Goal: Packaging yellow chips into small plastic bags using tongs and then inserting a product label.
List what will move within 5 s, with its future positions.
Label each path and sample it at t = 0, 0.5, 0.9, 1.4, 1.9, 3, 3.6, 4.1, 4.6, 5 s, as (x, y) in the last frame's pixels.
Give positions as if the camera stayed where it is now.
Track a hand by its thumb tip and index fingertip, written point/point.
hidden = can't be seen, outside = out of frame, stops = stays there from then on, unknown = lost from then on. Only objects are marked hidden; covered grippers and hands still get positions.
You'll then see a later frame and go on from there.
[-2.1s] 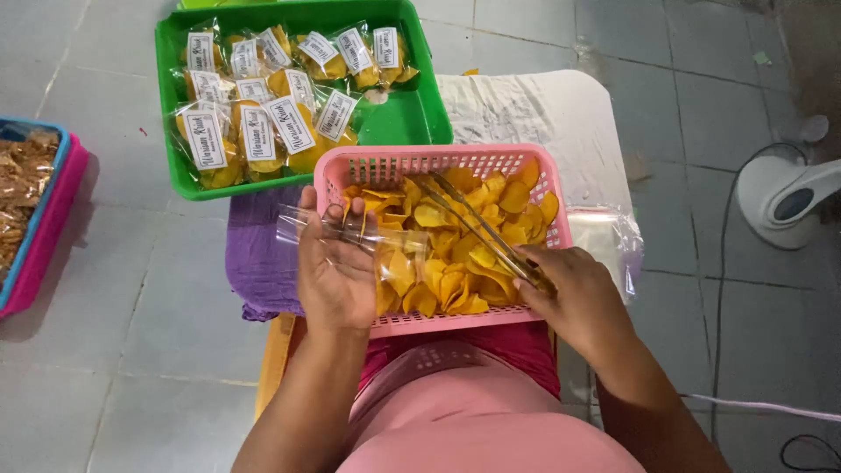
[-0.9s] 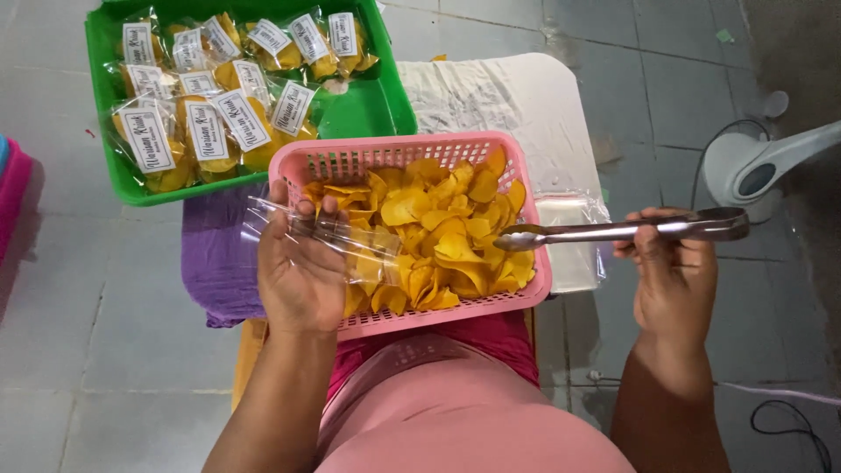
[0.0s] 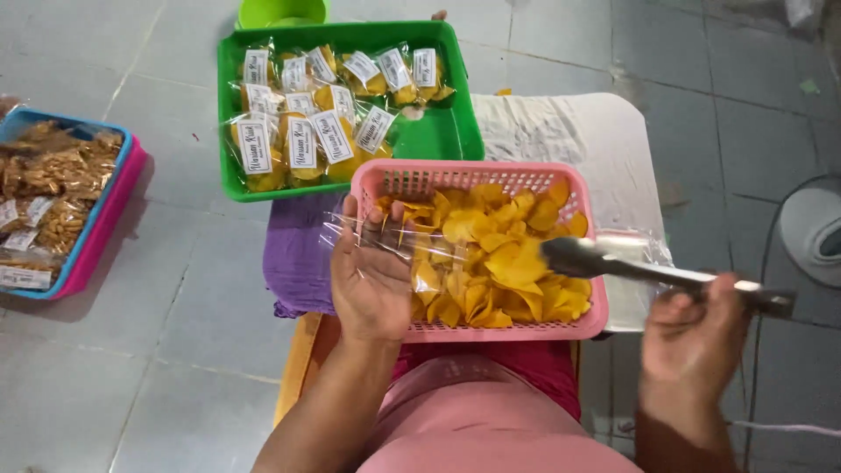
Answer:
metal tongs: (665, 276) (612, 288) (567, 285) (582, 280) (566, 284) (572, 284) (576, 226) (685, 243) (701, 271) (643, 266)
small clear plastic bag: (392, 242) (397, 248) (407, 259) (449, 256) (443, 248) (451, 246) (455, 245) (455, 237) (461, 234) (479, 244)
small yellow chip: (523, 258) (469, 248) (439, 267) (449, 248) (440, 244) (446, 246) (439, 242) (433, 237) (435, 240) (468, 253)
left hand: (345, 229)/(352, 201) (337, 231)/(352, 206) (358, 233)/(373, 203) (439, 241)/(431, 206) (458, 250)/(443, 208) (429, 251)/(443, 235) (444, 276)/(400, 202) (432, 245)/(438, 224) (433, 247)/(442, 236) (467, 259)/(453, 267)
right hand: (723, 277)/(718, 298) (663, 294)/(669, 300) (617, 284)/(618, 294) (628, 285)/(636, 291) (606, 296)/(618, 296) (533, 278)/(545, 264) (538, 241)/(545, 231) (711, 242)/(674, 217) (796, 285)/(788, 279) (716, 271)/(697, 264)

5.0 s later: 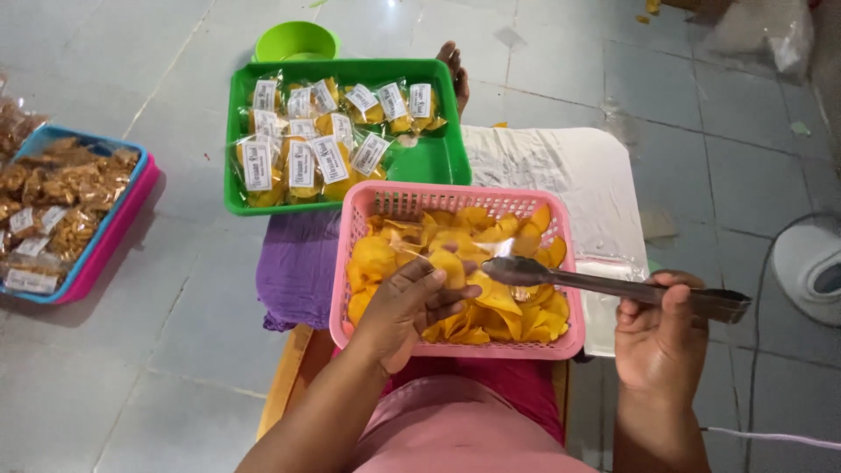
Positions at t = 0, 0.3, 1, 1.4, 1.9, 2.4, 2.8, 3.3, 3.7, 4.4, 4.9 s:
metal tongs: (615, 288) (598, 289) (595, 298) (625, 290) (598, 284) (601, 289) (583, 291) (643, 294) (716, 320) (641, 278) (689, 274)
small clear plastic bag: (457, 260) (460, 268) (502, 289) (497, 260) (485, 276) (484, 266) (494, 278) (466, 270) (423, 252) (429, 263) (434, 265)
small yellow chip: (447, 268) (448, 263) (480, 280) (466, 267) (470, 279) (457, 266) (436, 265) (409, 265) (387, 264) (395, 268) (397, 267)
left hand: (445, 274)/(433, 281) (457, 278)/(455, 274) (469, 276)/(481, 251) (446, 261)/(455, 239) (461, 272)/(469, 244) (442, 259)/(443, 233) (472, 271)/(479, 240) (409, 247)/(428, 231) (376, 248)/(395, 225) (381, 253)/(403, 229) (385, 250)/(407, 229)
right hand: (680, 293)/(665, 287) (656, 291)/(650, 287) (633, 293)/(624, 295) (697, 297)/(685, 290) (644, 279)/(637, 278) (657, 294)/(651, 282) (637, 282)/(633, 278) (714, 306)/(702, 296) (750, 336)/(761, 331) (653, 288)/(667, 284) (749, 283)/(749, 285)

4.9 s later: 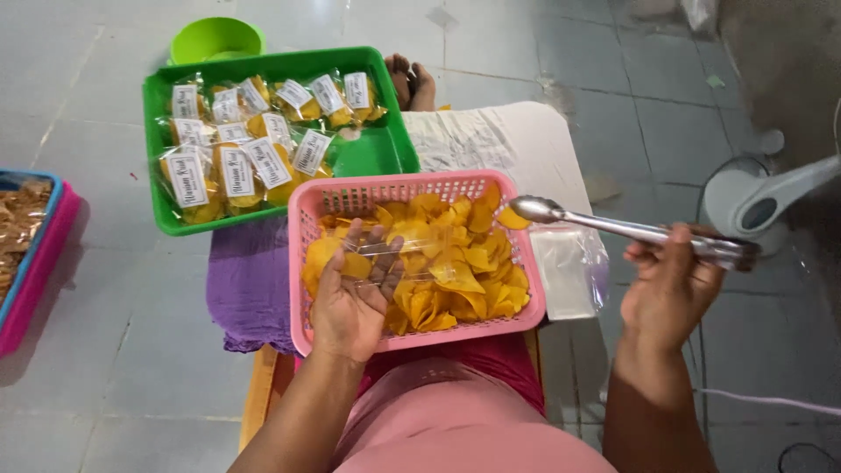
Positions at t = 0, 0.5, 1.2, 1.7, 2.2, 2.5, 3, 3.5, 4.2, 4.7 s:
metal tongs: (631, 230) (567, 244) (478, 260) (514, 267) (507, 266) (500, 264) (578, 248) (552, 222) (621, 214) (563, 231)
small clear plastic bag: (392, 258) (383, 248) (377, 244) (393, 238) (393, 242) (400, 251) (397, 229) (393, 227) (389, 226) (398, 231)
round yellow chip: (514, 217) (459, 225) (378, 239) (383, 244) (386, 244) (380, 245) (362, 234) (352, 234) (352, 232) (360, 234)
round yellow chip: hidden hidden hidden hidden hidden hidden hidden (481, 211) (497, 204) (444, 218)
left hand: (339, 249)/(359, 225) (326, 248)/(345, 221) (348, 249)/(363, 216) (355, 247)/(370, 223) (339, 247)/(360, 216) (362, 250)/(387, 236) (340, 241)/(362, 237) (351, 249)/(371, 236) (345, 243)/(365, 227) (360, 249)/(366, 232)
right hand: (683, 231)/(683, 233) (615, 248)/(617, 252) (525, 268)/(521, 271) (560, 274)/(566, 275) (553, 264)/(557, 272) (547, 264)/(551, 273) (636, 265)/(643, 259) (563, 235)/(586, 225) (674, 213)/(675, 223) (615, 237)/(615, 238)

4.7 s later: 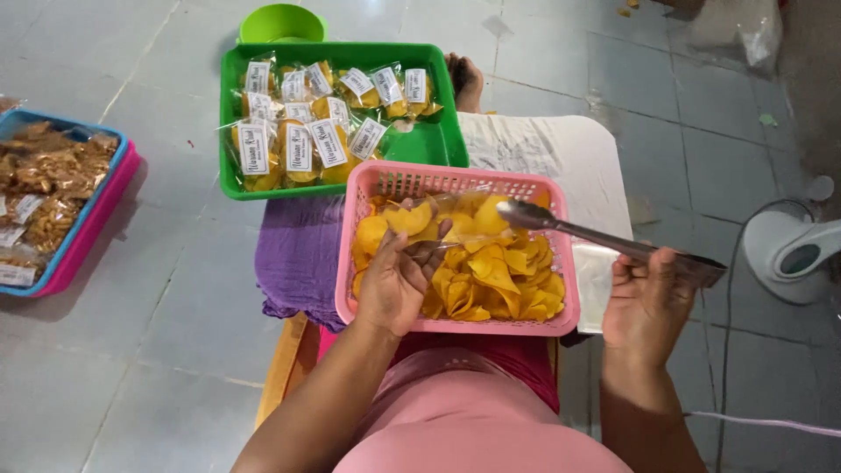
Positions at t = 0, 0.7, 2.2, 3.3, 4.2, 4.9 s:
metal tongs: (610, 242) (547, 243) (573, 257) (560, 256) (511, 270) (533, 271)
small clear plastic bag: (447, 221) (456, 228) (444, 234) (441, 237) (431, 243) (433, 243)
round yellow chip: (491, 214) (434, 238) (429, 242) (429, 241) (398, 232) (392, 231)
left hand: (409, 233)/(416, 218) (411, 233)/(416, 213) (412, 230)/(401, 202) (415, 242)/(398, 221) (392, 227)/(409, 197) (394, 227)/(408, 196)
right hand: (665, 253)/(663, 255) (596, 244)/(594, 249) (620, 260)/(632, 255) (609, 258)/(613, 254) (556, 277)/(566, 275) (588, 296)/(603, 284)

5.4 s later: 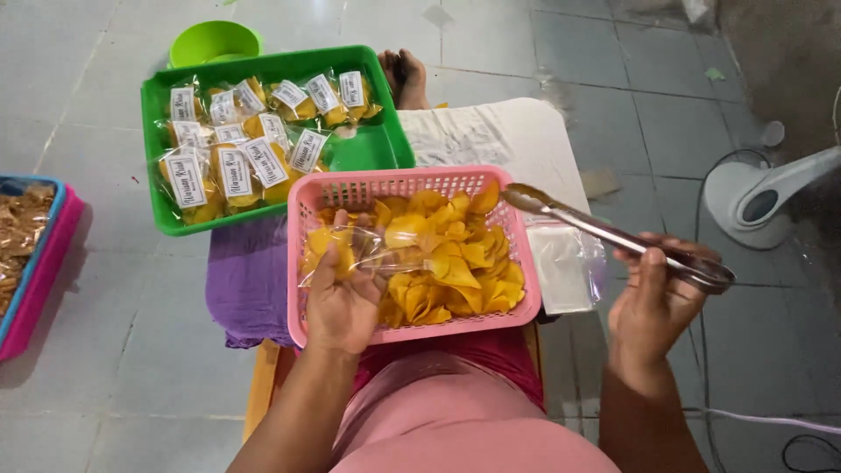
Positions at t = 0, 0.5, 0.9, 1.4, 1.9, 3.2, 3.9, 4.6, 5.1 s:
metal tongs: (615, 236) (567, 220) (555, 203) (552, 200) (548, 201) (557, 264) (611, 250) (545, 233) (547, 236)
small clear plastic bag: (371, 250) (380, 247) (388, 246) (392, 248) (391, 249) (391, 247) (394, 245) stops
round yellow chip: (335, 250) (343, 243) (349, 241) (352, 244) (350, 244) (351, 242) (357, 240) stops
large oval yellow chip: hidden hidden hidden hidden hidden (462, 223) (495, 247) (427, 242) (422, 246)
left hand: (333, 245)/(344, 212) (350, 255)/(351, 237) (355, 249)/(346, 251) (358, 251)/(348, 249) (357, 248)/(348, 243) (357, 246)/(349, 238) (361, 243)/(352, 233) (362, 244)/(366, 232) (364, 245)/(376, 232)
right hand: (659, 250)/(675, 249) (570, 226)/(598, 229) (554, 199)/(581, 201) (560, 197)/(575, 198) (577, 197)/(586, 195) (571, 281)/(587, 271) (665, 241)/(657, 250) (594, 218)/(594, 226) (592, 219)/(594, 223)

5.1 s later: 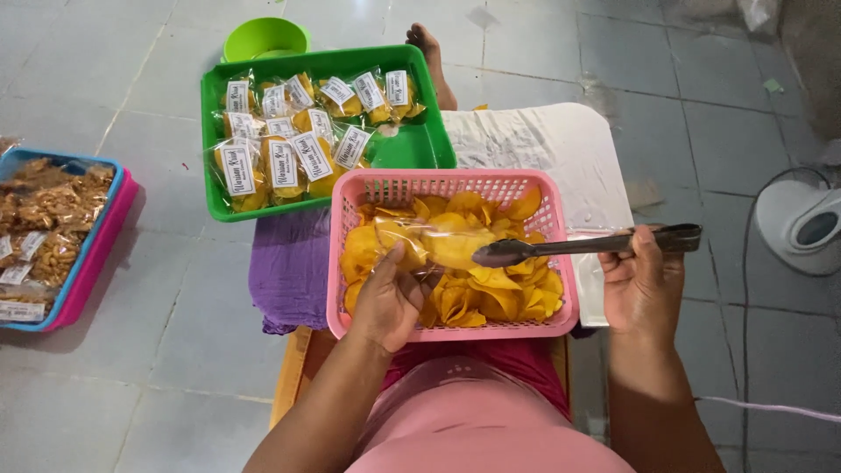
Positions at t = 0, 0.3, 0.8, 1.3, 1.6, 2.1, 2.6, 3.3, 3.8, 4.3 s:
metal tongs: (587, 246) (592, 243) (643, 280) (619, 295) (620, 305) (643, 289) (633, 286) (622, 282) (632, 304) (624, 302)
small clear plastic bag: (434, 243) (429, 236) (434, 242) (439, 249) (440, 250) (437, 247) (437, 248) (448, 254) (449, 258) (454, 261)
round yellow chip: (399, 240) (394, 237) (398, 241) (407, 244) (408, 246) (402, 247) (402, 246) (413, 249) stops
large oval yellow chip: (457, 247) (450, 235) (468, 240) (463, 252) (462, 253) (459, 251) (460, 253) (470, 260) (472, 264) (479, 268)
left hand: (401, 242)/(412, 230) (395, 242)/(409, 242) (399, 241)/(416, 232) (406, 244)/(423, 242) (407, 245)/(424, 238) (402, 245)/(414, 246) (402, 245)/(412, 253) (403, 244)/(432, 230) (404, 245)/(429, 234) (410, 246)/(438, 231)
right hand: (637, 230)/(639, 235) (646, 246)/(653, 236) (684, 307)/(698, 288) (659, 332)/(664, 319) (654, 345)/(662, 337) (698, 332)/(711, 311) (682, 313)/(702, 296) (666, 308)/(688, 289) (669, 331)/(697, 319) (665, 328)/(689, 315)

